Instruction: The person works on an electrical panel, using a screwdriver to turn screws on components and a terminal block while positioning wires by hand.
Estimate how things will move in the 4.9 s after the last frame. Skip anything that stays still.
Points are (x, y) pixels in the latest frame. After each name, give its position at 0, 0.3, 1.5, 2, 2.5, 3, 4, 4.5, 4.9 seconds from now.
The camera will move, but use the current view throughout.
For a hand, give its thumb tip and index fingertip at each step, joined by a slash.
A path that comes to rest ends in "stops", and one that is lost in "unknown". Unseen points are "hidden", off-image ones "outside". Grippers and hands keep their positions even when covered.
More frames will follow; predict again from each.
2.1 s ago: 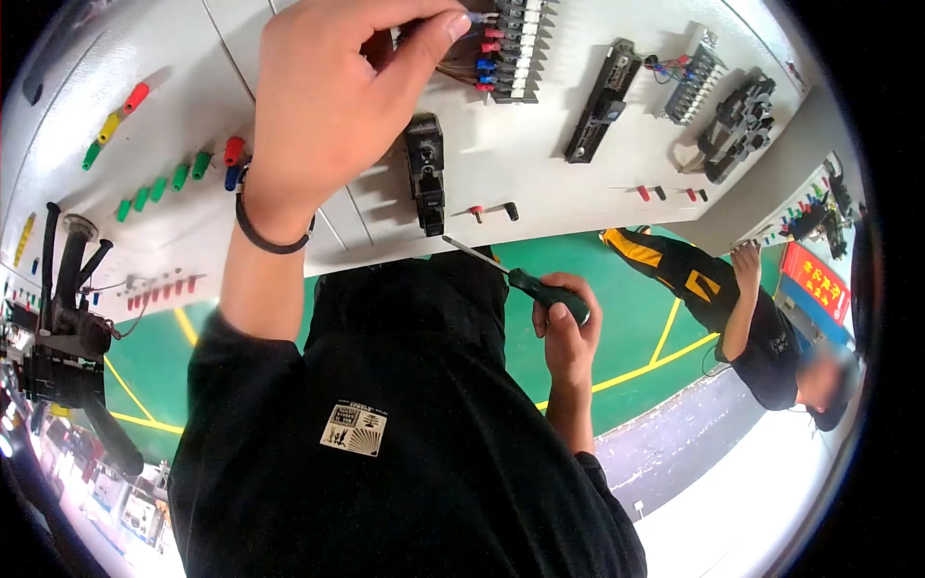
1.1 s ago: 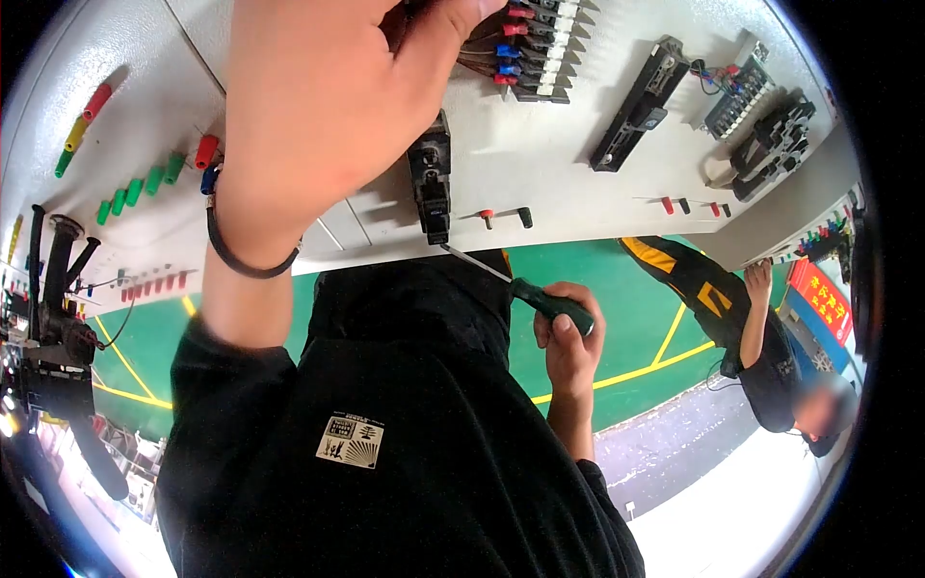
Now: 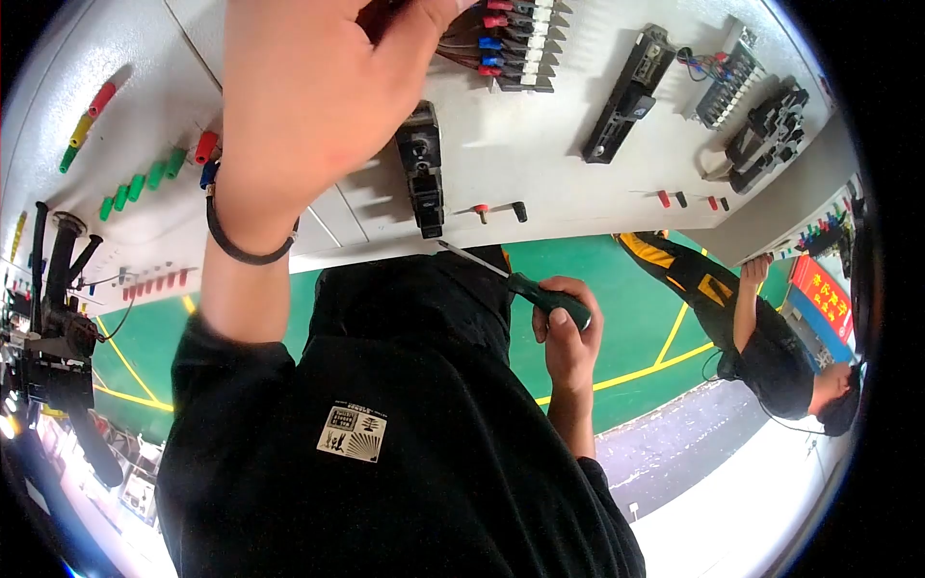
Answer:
green-handled screwdriver: (517, 282) (518, 283) (516, 284) (621, 315) (697, 223) (719, 202) (737, 153) (674, 52) (760, 171)
right hand: (554, 311)/(544, 286) (554, 310)/(545, 285) (551, 311)/(545, 287) (632, 395)/(657, 351) (717, 362)/(754, 306) (732, 326)/(789, 278) (780, 246)/(774, 107) (789, 275)/(780, 81) (815, 337)/(796, 221)

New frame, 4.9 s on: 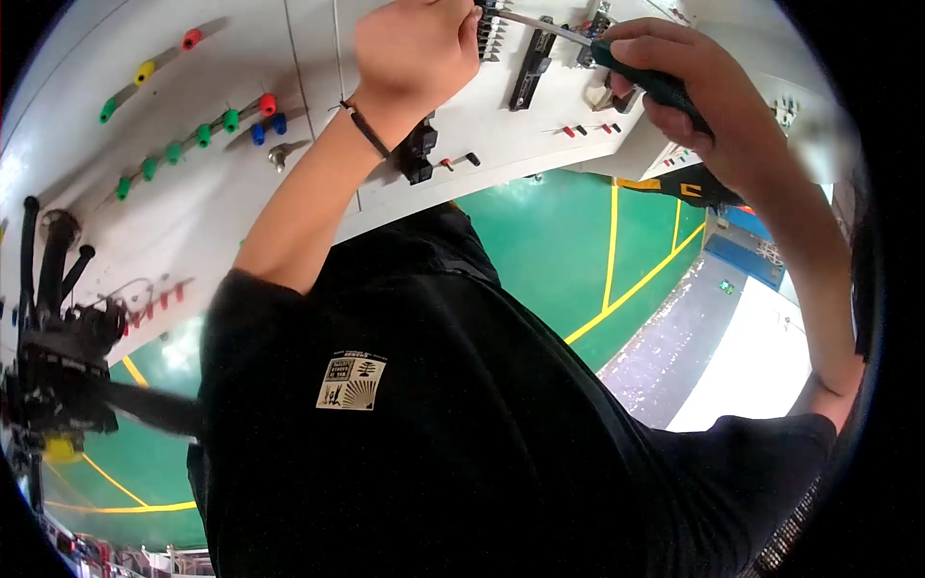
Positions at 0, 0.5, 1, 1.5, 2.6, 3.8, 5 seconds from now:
right hand: (649, 88)/(617, 58) (641, 79)/(622, 33) (626, 43)/(589, 20) (662, 83)/(658, 53) (638, 79)/(629, 41) (647, 79)/(612, 47) (622, 62)/(611, 41)

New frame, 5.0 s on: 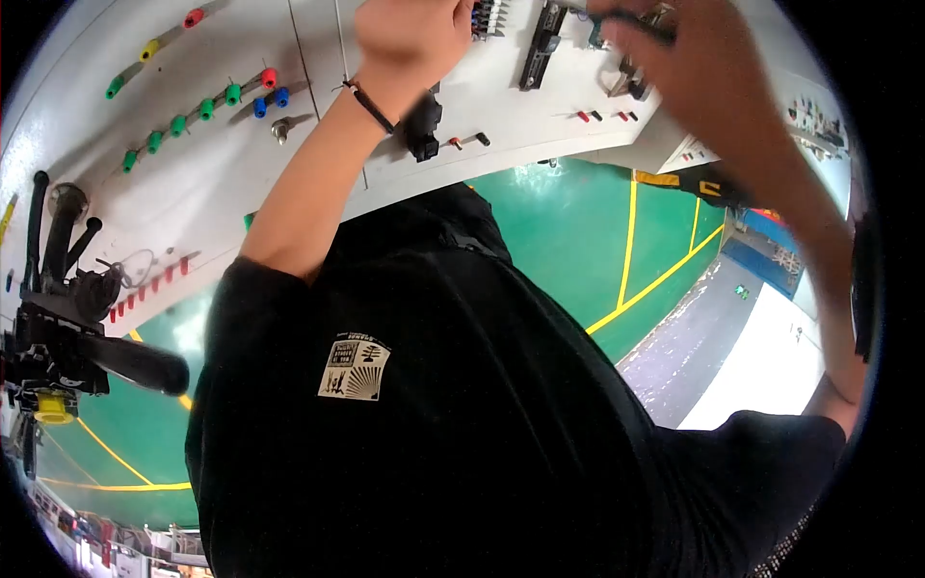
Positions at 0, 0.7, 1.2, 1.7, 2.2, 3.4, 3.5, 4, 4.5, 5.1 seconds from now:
green-handled screwdriver: (598, 14) (579, 181) (566, 200) (558, 199) (558, 198) (554, 197) (554, 198) (554, 197) (557, 199) (653, 110)
right hand: (621, 28)/(608, 8) (584, 191)/(581, 178) (571, 208)/(569, 198) (565, 206)/(562, 196) (563, 205)/(561, 194) (558, 206)/(558, 195) (557, 206)/(557, 195) (556, 205)/(555, 194) (556, 211)/(563, 198) (671, 150)/(679, 120)

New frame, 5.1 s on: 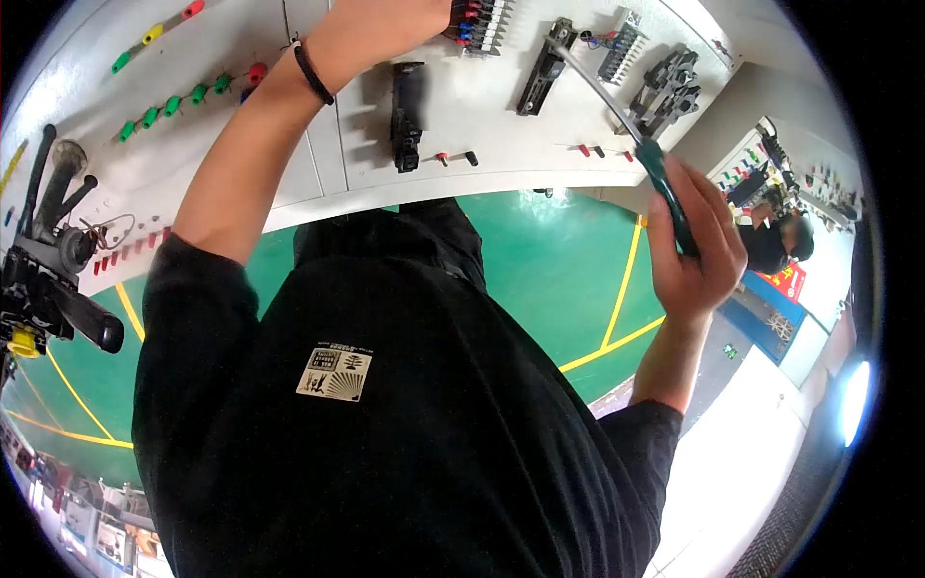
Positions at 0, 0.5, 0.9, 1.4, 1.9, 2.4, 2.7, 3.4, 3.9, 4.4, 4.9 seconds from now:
green-handled screwdriver: (645, 147) (598, 62) (585, 44) (599, 42) (590, 39) (598, 42) (594, 45) (581, 44) (591, 33) (583, 31) (593, 35)
left hand: outside outside outside outside outside outside outside outside outside outside (561, 30)/(552, 2)
right hand: (659, 194)/(671, 162) (633, 106)/(626, 69) (633, 92)/(608, 47) (643, 86)/(616, 30) (647, 96)/(596, 31) (651, 93)/(595, 31) (650, 97)/(596, 33) (646, 91)/(591, 33) (626, 55)/(607, 8) (588, 20)/(582, 33) (608, 30)/(617, 61)

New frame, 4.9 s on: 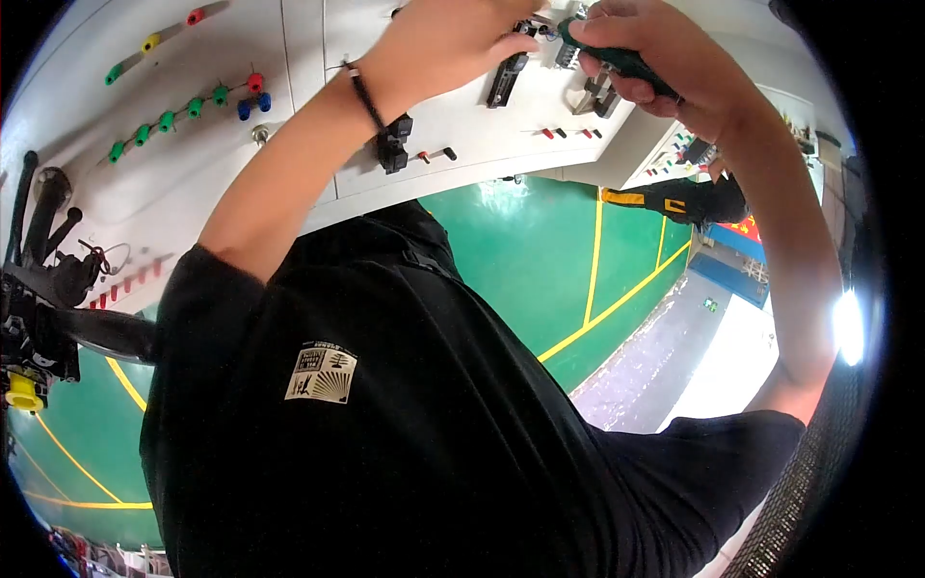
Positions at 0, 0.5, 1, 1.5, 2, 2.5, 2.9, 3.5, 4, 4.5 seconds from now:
green-handled screwdriver: (569, 32) (581, 36) (598, 41) (557, 31) (573, 23) (565, 22) (572, 34) (572, 18) (570, 30) (561, 24)
left hand: (539, 29)/(530, 6) (584, 56)/(575, 30) (582, 61)/(568, 34) (567, 14)/(557, 10) (585, 33)/(577, 17) (571, 22)/(568, 14) (562, 29)/(570, 17) (541, 18)/(565, 21) outside/(546, 15) outside/(532, 11)
right hand: (581, 27)/(589, 51) (573, 35)/(591, 45) (616, 78)/(597, 46) (606, 64)/(577, 24) (586, 24)/(582, 20) (588, 43)/(587, 45) (618, 65)/(569, 15) (597, 31)/outside (599, 39)/(585, 34) (592, 46)/(576, 16)

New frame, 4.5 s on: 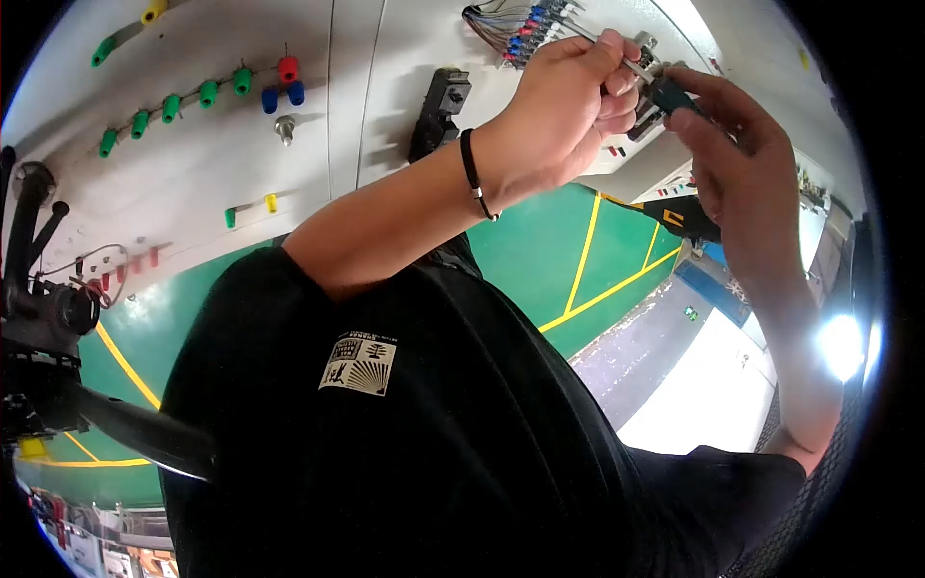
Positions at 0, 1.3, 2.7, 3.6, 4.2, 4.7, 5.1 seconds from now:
green-handled screwdriver: (658, 90) (660, 82) (550, 240) (578, 139) (576, 126) stops
wire with blue fork terminal: hidden hidden outside outside outside (539, 0) (544, 5)
left hand: (616, 38)/(631, 64) (612, 52)/(606, 43) (525, 17)/(511, 14) outside outside outside outside
right hand: (682, 129)/(672, 83) (683, 110)/(667, 55) (551, 241)/(539, 248) (559, 120)/(565, 122) (553, 118)/(569, 119) (551, 117)/(565, 121) (550, 117)/(558, 121)

